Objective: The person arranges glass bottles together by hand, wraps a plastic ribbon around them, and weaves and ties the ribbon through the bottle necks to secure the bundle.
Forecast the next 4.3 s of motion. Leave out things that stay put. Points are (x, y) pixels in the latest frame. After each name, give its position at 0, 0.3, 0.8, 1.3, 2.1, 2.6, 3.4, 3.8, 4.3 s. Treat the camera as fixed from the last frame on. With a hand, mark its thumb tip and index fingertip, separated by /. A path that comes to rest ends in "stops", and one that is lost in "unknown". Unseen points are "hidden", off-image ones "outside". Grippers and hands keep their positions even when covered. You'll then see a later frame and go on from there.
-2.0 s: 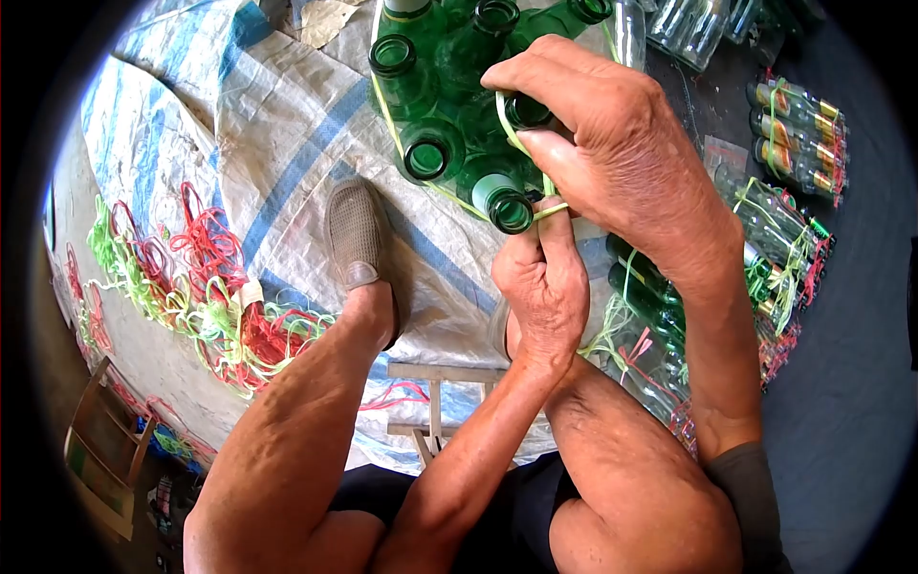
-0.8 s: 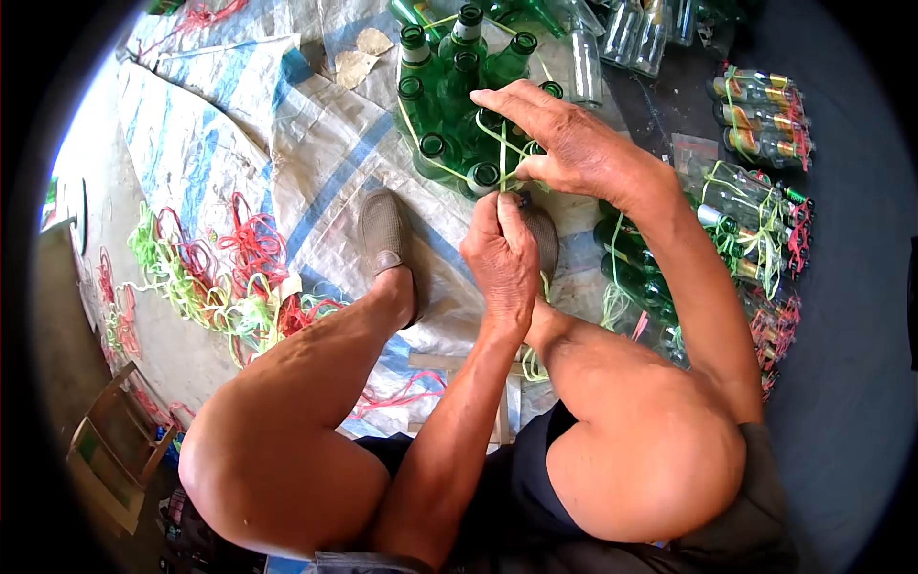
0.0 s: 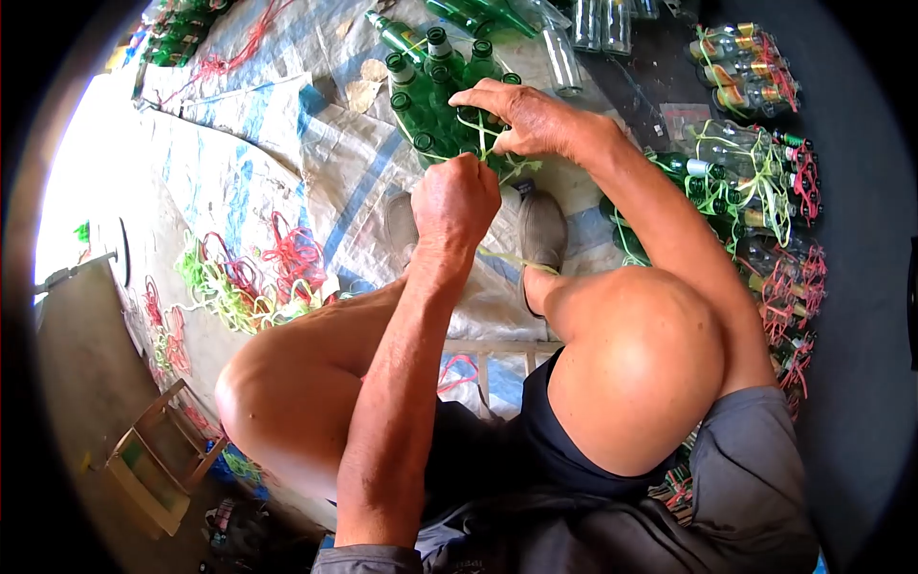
bundle of green glass bottles: (455, 108) (457, 103) (465, 99) (462, 105) (457, 113) (449, 114) (443, 121) (435, 120) (428, 118)
light green plastic ribbon: (482, 141) (484, 132) (485, 133) (482, 136) (480, 133) (480, 137) (458, 163) (452, 162) (446, 158)
left hand: (483, 166)/(474, 178) (475, 151)/(464, 159) (456, 134)/(453, 135) (456, 138)/(450, 138) (455, 152)/(451, 152) (454, 153)/(452, 151) (454, 168)/(454, 165) (453, 167)/(454, 164) (449, 161)/(450, 161)
right hand: (497, 144)/(453, 101) (496, 143)/(454, 104) (493, 141)/(456, 103) (490, 146)/(454, 104) (493, 144)/(455, 106) (488, 144)/(452, 104) (492, 145)/(449, 103) (481, 133)/(440, 112) (464, 134)/(444, 150)

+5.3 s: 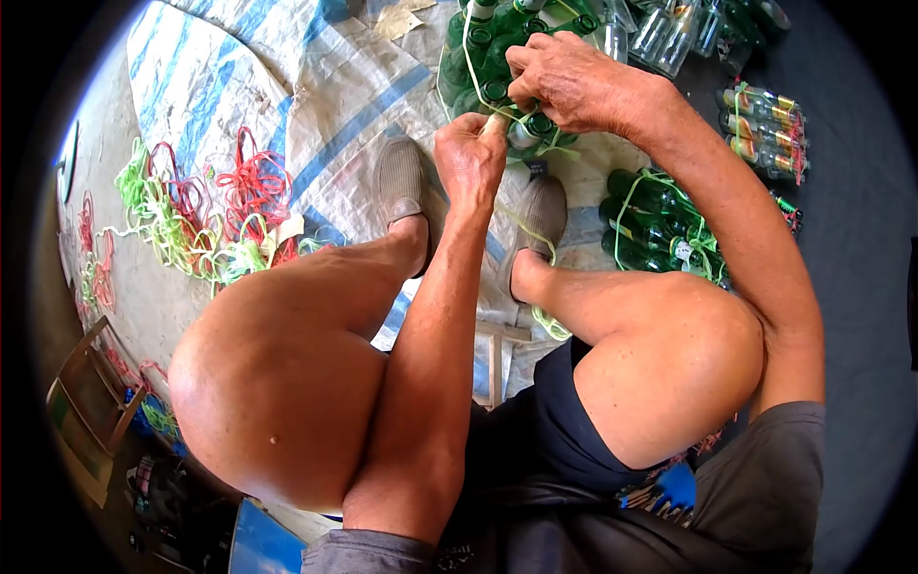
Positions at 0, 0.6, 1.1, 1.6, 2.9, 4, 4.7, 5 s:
bundle of green glass bottles: (516, 75) (516, 75) (516, 75) (516, 75) (516, 75) (538, 71) stops
light green plastic ribbon: (511, 118) (521, 116) (529, 108) (531, 106) (515, 110) (519, 107) stops
left hand: (504, 115)/(494, 126) (511, 113)/(499, 126) (516, 114)/(508, 128) (516, 114)/(512, 127) (498, 116)/(490, 117) (515, 79)/(499, 76) (484, 72)/(476, 70) (484, 73)/(478, 68)
right hand: (544, 103)/(538, 107) (556, 95)/(554, 94) (580, 82)/(581, 78) (572, 65)/(576, 61) (524, 101)/(544, 73) (530, 113)/(540, 87) (532, 110)/(538, 80) (534, 110)/(535, 76)

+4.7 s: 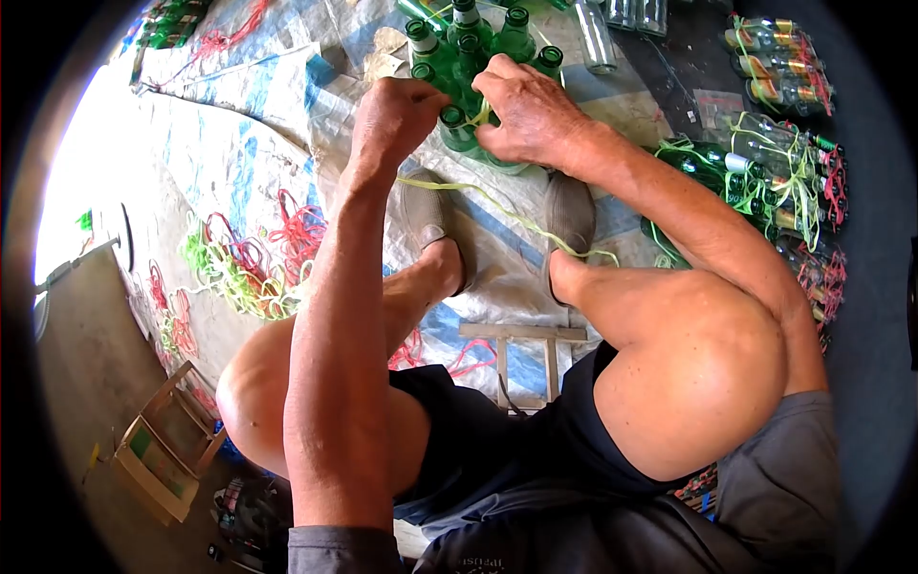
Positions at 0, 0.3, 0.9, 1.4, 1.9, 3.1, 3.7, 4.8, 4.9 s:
light green plastic ribbon: (478, 119) (478, 118) (467, 125) (454, 128) (442, 117) (450, 102) (468, 100) stops
left hand: (440, 101)/(435, 100) (435, 103)/(434, 98) (430, 118)/(430, 120) (431, 124)/(428, 123) (437, 112)/(436, 114) (444, 94)/(448, 105) (448, 92)/(453, 109) (441, 108)/(455, 102) (441, 108)/(454, 104)
right hand: (490, 122)/(486, 91) (491, 120)/(483, 88) (481, 124)/(474, 84) (472, 114)/(463, 87) (461, 104)/(426, 106) (477, 90)/(482, 79) (505, 85)/(527, 85) (526, 68)/(527, 71) (529, 69)/(526, 70)

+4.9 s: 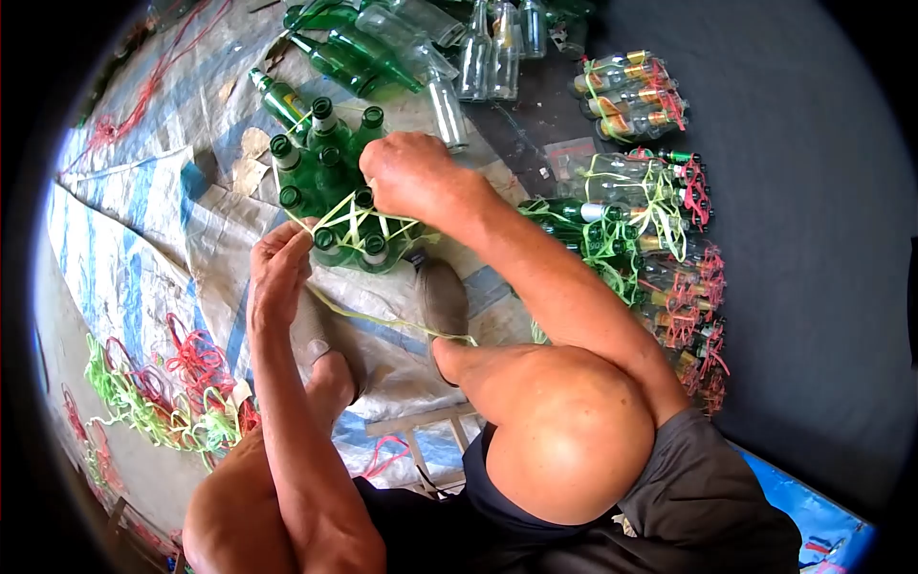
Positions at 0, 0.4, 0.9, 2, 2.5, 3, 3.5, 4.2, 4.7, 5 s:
bundle of green glass bottles: (346, 187) (346, 187) (342, 192) (343, 192) (344, 199) (355, 208) stops
light green plastic ribbon: (334, 218) (335, 214) (323, 221) (325, 217) (333, 232) (381, 240) (384, 239) (396, 241) stops
left hand: (308, 231)/(319, 224) (300, 227)/(302, 223) (289, 228)/(280, 192) (284, 216)/(286, 185) (296, 243)/(293, 214) (366, 276)/(346, 262) (367, 275)/(345, 258) (389, 276)/(373, 275) (398, 275)/(376, 281) (385, 277)/(374, 282)
right hand: (386, 180)/(383, 180) (385, 182)/(377, 187) (410, 230)/(406, 208) (406, 233)/(410, 206) (419, 217)/(412, 192) (431, 156)/(404, 150) (431, 174)/(433, 137) (428, 200)/(444, 185) (419, 254)/(410, 199) (409, 250)/(398, 193)

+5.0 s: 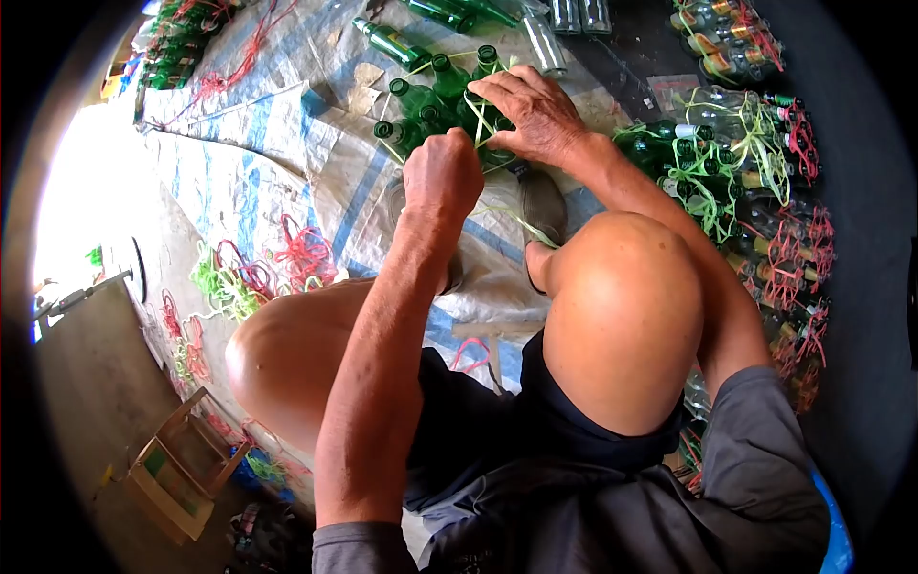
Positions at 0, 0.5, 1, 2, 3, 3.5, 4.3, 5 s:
light green plastic ribbon: (479, 126) (478, 125) (474, 128) (471, 132) (446, 162) (445, 162) (438, 158) (432, 161)
left hand: (466, 153)/(457, 159) (461, 132)/(449, 132) (451, 128)/(440, 134) (443, 136)/(433, 141) (442, 167)/(445, 171) (446, 165)/(449, 165) (437, 160)/(443, 164) (434, 159)/(442, 168)
right hand: (491, 135)/(476, 85) (491, 135)/(473, 84) (487, 135)/(474, 83) (477, 134)/(473, 86) (476, 136)/(470, 85) (475, 135)/(464, 86) (460, 137)/(437, 148) (438, 151)/(430, 153)

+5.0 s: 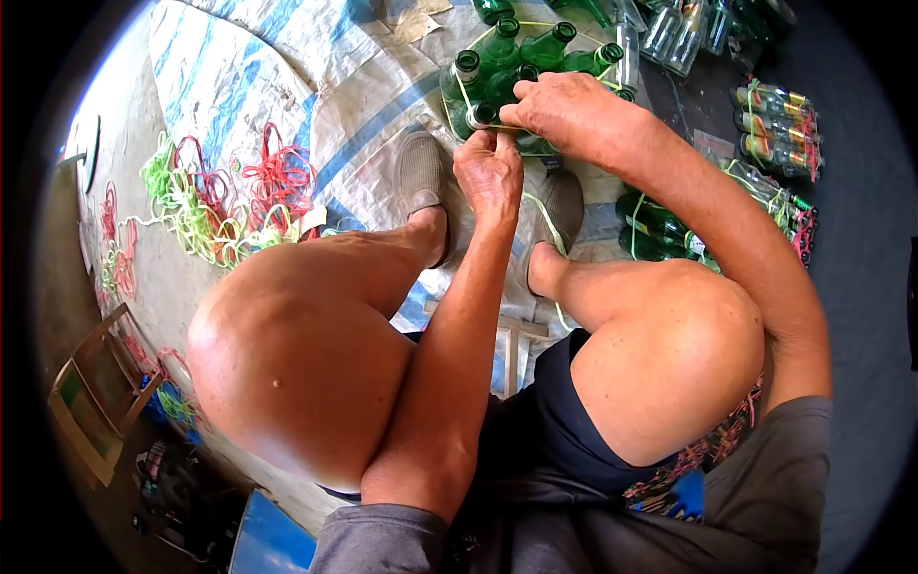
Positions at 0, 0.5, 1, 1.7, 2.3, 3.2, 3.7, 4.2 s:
light green plastic ribbon: (508, 128) (522, 121) (524, 118) (524, 114) stops
left hand: (506, 125)/(504, 138) (517, 119)/(514, 129) stops
right hand: (531, 123)/(517, 120) (554, 99)/(543, 95) (557, 79)/(557, 73) (556, 67)/(558, 60) (556, 58)/(554, 52) (545, 54)/(551, 50) (537, 50)/(540, 47) (532, 44)/(527, 43)

